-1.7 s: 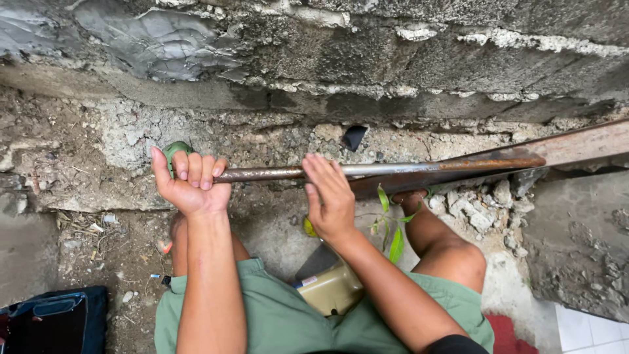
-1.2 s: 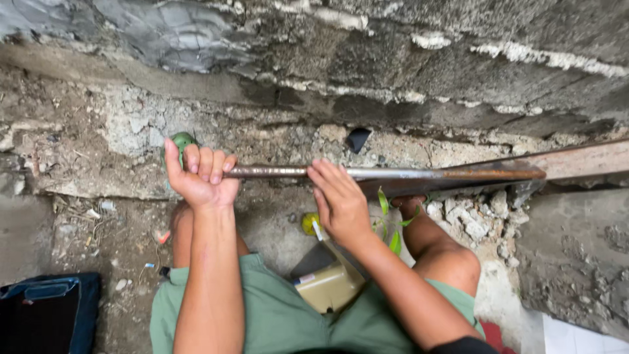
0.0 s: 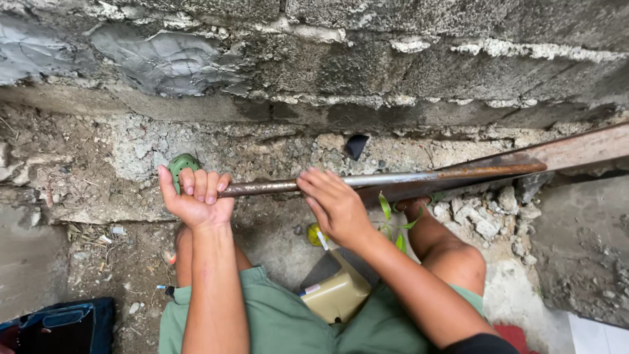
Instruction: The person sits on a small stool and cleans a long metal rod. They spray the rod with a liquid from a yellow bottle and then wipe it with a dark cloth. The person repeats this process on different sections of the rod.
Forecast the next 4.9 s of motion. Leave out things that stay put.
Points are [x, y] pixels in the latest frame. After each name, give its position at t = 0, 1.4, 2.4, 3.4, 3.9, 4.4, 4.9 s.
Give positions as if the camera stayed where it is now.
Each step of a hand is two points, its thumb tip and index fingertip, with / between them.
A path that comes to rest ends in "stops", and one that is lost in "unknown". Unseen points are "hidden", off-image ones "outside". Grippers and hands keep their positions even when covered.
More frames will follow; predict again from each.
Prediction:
right hand: [309, 201]/[300, 182] [313, 199]/[303, 180] [314, 203]/[304, 184] [341, 190]/[336, 172] [330, 176]/[323, 170] [324, 185]/[323, 176] [321, 187]/[316, 175]

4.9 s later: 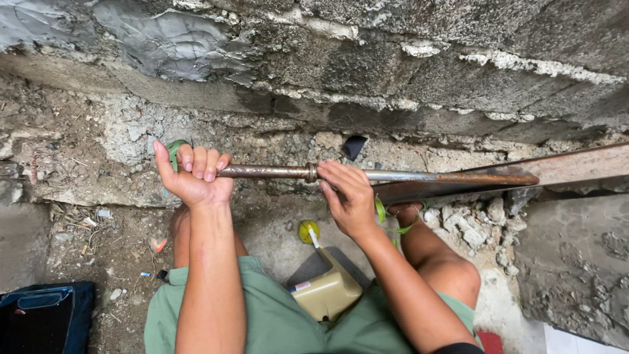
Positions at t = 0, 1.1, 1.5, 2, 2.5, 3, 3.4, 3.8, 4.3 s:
right hand: [322, 182]/[318, 170] [319, 197]/[317, 176] [306, 194]/[303, 174] [310, 199]/[306, 178] [322, 203]/[316, 180] [319, 202]/[313, 178] [316, 198]/[311, 173] [308, 196]/[305, 171] [310, 199]/[305, 175]

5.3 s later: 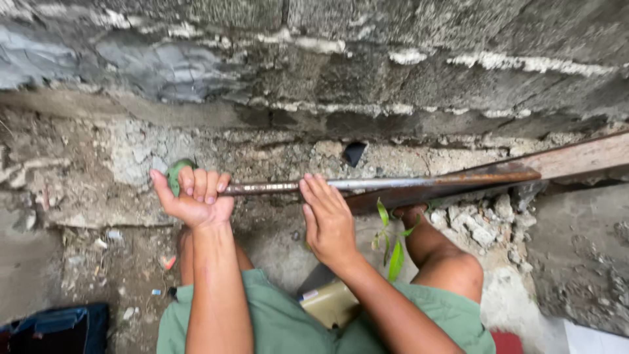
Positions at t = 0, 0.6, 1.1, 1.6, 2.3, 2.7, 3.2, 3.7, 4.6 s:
left hand: [146, 174]/[187, 193] [147, 174]/[187, 193] [147, 173]/[188, 192] [164, 168]/[194, 177] [150, 163]/[190, 188] [152, 168]/[190, 194] [158, 163]/[191, 190] [156, 165]/[191, 194] [162, 164]/[191, 196]
right hand: [307, 206]/[302, 182] [306, 210]/[304, 183] [308, 223]/[303, 198] [368, 196]/[361, 178] [310, 197]/[307, 173] [308, 210]/[302, 185] [306, 217]/[301, 190] [313, 207]/[308, 181] [315, 213]/[307, 187]

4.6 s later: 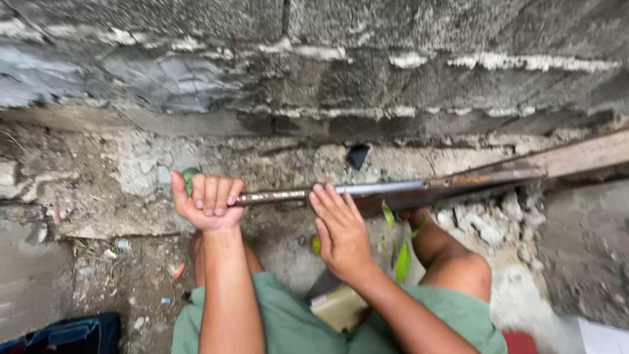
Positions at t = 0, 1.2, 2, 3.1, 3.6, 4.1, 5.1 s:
left hand: [167, 175]/[196, 206] [175, 180]/[199, 210] [169, 178]/[199, 208] [191, 192]/[219, 191] [168, 186]/[217, 195] stops
right hand: [320, 219]/[311, 194] [321, 200]/[313, 180] [326, 214]/[316, 192] [413, 190]/[414, 173] [334, 197]/[329, 177] [317, 199]/[310, 180] [313, 215]/[307, 190]

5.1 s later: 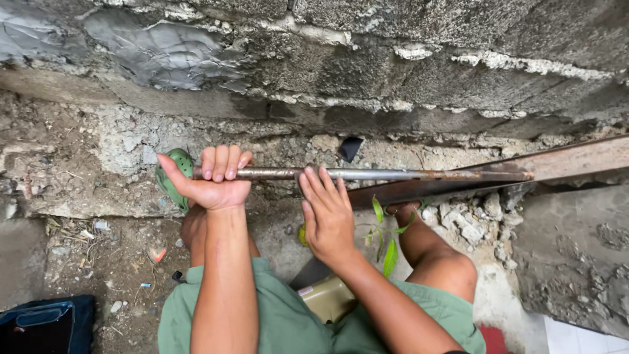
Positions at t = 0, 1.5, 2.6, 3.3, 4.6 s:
left hand: [154, 163]/[205, 178] [152, 173]/[206, 188] [151, 175]/[206, 193] [153, 171]/[206, 189] [154, 155]/[208, 173]
right hand: [307, 203]/[302, 177] [317, 210]/[315, 181] [306, 178]/[302, 157] [313, 206]/[310, 177] [331, 219]/[323, 200]

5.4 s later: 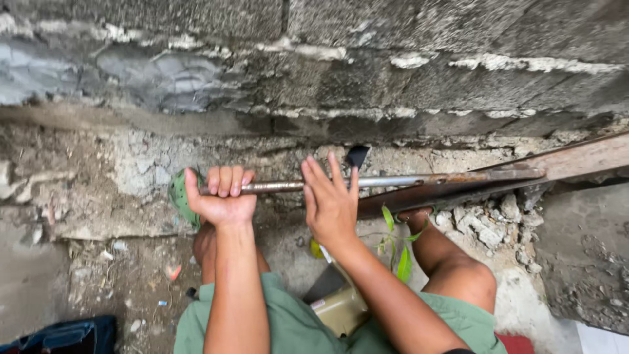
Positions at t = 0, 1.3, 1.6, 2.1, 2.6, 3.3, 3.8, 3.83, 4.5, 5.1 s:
left hand: [183, 168]/[212, 190] [181, 174]/[211, 193] [184, 178]/[213, 197] [182, 178]/[213, 197] [190, 192]/[212, 208] [193, 179]/[212, 193] [188, 169]/[215, 178] [187, 170]/[215, 177] [194, 169]/[214, 158] [171, 187]/[219, 201]
right hand: [308, 192]/[304, 168] [302, 196]/[301, 171] [302, 185]/[297, 166] [303, 191]/[301, 165] [312, 183]/[304, 177] [428, 182]/[427, 167] [381, 193]/[384, 171] [391, 191]/[394, 170] [376, 179]/[375, 159] [336, 205]/[331, 184]

